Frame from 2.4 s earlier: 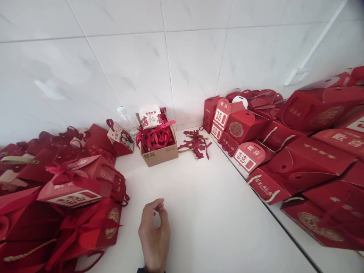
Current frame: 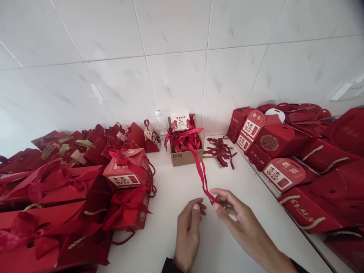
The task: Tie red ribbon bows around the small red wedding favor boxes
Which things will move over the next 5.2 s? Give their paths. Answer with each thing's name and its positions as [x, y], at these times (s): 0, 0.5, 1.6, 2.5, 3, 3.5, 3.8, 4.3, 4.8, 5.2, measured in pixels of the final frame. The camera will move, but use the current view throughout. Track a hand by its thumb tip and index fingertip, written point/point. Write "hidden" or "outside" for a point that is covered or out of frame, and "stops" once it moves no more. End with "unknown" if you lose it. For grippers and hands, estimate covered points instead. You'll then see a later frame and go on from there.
red satin ribbon: [202, 174] [219, 235] [273, 238] outside [278, 264] [272, 249] [255, 236] [249, 220] [245, 219] [252, 233]
small red favor box: [338, 193] [338, 193] [338, 193] [350, 191] [290, 182] [202, 217] [212, 222] [230, 225] [210, 223] [216, 225]
left hand: [198, 203]/[206, 204] [194, 204]/[197, 208] [263, 219]/[256, 215] [350, 191]/[350, 165] [274, 183]/[270, 162] [190, 209]/[187, 203] [197, 212]/[196, 207] [209, 230]/[216, 216] [227, 252]/[212, 215] [217, 238]/[211, 217]

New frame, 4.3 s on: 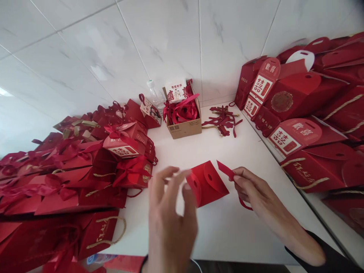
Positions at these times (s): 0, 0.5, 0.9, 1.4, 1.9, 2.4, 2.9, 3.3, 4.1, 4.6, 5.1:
red satin ribbon: [234, 180] [230, 180] [235, 190] [238, 197] [238, 198] [248, 205] [241, 200] [229, 192] [206, 189] [197, 197] [188, 199]
small red favor box: [207, 184] [194, 183] [201, 184] [203, 185] [203, 188] [205, 190] [207, 189] [206, 193] [211, 206] [216, 208] [218, 204]
left hand: [187, 187]/[196, 176] [207, 203]/[194, 176] [198, 194]/[195, 178] [212, 195]/[211, 184] [215, 199]/[213, 186] [218, 201]/[221, 191] [222, 198]/[224, 193] [215, 192]/[219, 198] [189, 192]/[191, 194] [197, 201]/[194, 197] [174, 191]/[177, 198]
right hand: [231, 176]/[235, 188] [226, 176]/[224, 186] [226, 183]/[231, 200] [225, 190]/[233, 205] [227, 190]/[232, 208] [232, 194]/[236, 209] [227, 191]/[227, 204] [229, 189]/[219, 181] [209, 186]/[208, 194] [204, 192]/[207, 204] [212, 204]/[206, 184]

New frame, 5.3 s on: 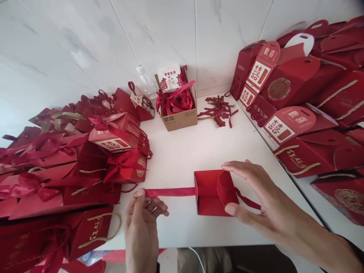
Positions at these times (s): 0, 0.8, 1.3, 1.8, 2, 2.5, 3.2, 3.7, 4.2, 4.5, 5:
red satin ribbon: [173, 193] [232, 193] [240, 192] [241, 184] [238, 183] [235, 170] [227, 199] [231, 199] [231, 201] [226, 202] [230, 197]
small red favor box: [215, 193] [220, 193] [220, 193] [227, 193] [229, 193] [232, 194] [235, 191] [229, 192] stops
left hand: [149, 189]/[148, 197] [192, 193]/[193, 184] [194, 186]/[198, 188] [221, 185]/[226, 184] [239, 193]/[242, 188] [230, 177]/[231, 202] [229, 194]/[232, 193] [218, 186]/[231, 184] [220, 189]/[226, 190] [221, 190]/[226, 189] [218, 192]/[226, 188]
right hand: [227, 202]/[223, 170] [247, 196]/[245, 201] [248, 194]/[246, 194] [253, 184]/[251, 187] [247, 183]/[246, 190] [239, 168]/[216, 146] [241, 175]/[233, 179] [232, 185]/[231, 192] [234, 181]/[234, 188] [231, 183]/[233, 191] [237, 175]/[231, 178]

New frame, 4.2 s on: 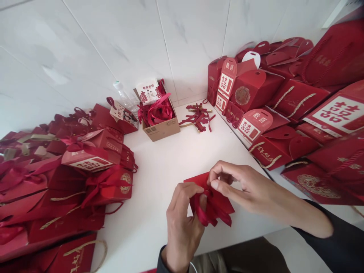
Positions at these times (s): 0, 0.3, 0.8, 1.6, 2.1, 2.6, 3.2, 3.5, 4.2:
red satin ribbon: [209, 205] [206, 207] [208, 200] [204, 200] [205, 196] [203, 194] [202, 198] [201, 197] [205, 192]
left hand: [200, 194]/[204, 195] [201, 195]/[204, 194] [199, 198]/[204, 193] [178, 198]/[190, 211] [174, 198]/[191, 199] [169, 197]/[184, 199] [162, 206]/[181, 194] [172, 205]/[177, 199] [183, 189]/[190, 197]
right hand: [210, 184]/[212, 191] [208, 187]/[211, 195] [211, 178]/[208, 182] [219, 180]/[217, 183] [221, 168]/[219, 177] unknown

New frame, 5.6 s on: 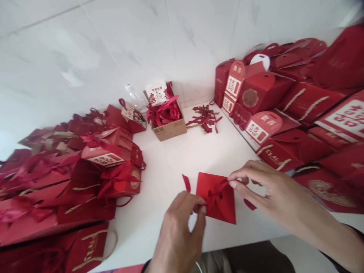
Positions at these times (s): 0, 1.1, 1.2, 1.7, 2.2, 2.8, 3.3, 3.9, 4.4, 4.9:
red satin ribbon: [214, 193] [210, 185] [214, 190] [213, 190] [211, 190] [213, 189] [215, 187] [215, 185] [220, 183] [220, 185]
small red favor box: [216, 197] [213, 188] [219, 194] [222, 195] [225, 197] [226, 196] [224, 195] [225, 195] [224, 195] [222, 191]
left hand: [200, 205]/[208, 207] [184, 184]/[190, 184] [190, 188]/[193, 190] [186, 180]/[189, 177] [211, 184]/[208, 178] [204, 184]/[210, 180] [210, 180]/[217, 189] [203, 176]/[205, 182] [206, 176]/[206, 173] [193, 179]/[203, 184]
right hand: [236, 179]/[232, 182] [231, 178]/[228, 181] [231, 178]/[229, 183] [231, 180]/[227, 183] [220, 185]/[211, 186] [229, 180]/[222, 180] [231, 184]/[227, 188] [230, 182]/[230, 187] [233, 182]/[226, 178] [240, 182]/[240, 187]

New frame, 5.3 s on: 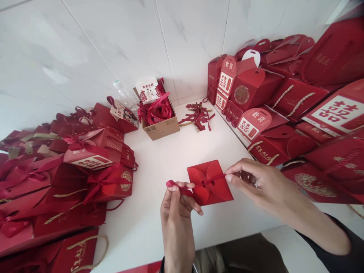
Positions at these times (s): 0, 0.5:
left hand: [180, 184]/[186, 188] [200, 174]/[205, 184]
right hand: [228, 175]/[228, 180] [213, 184]/[206, 186]

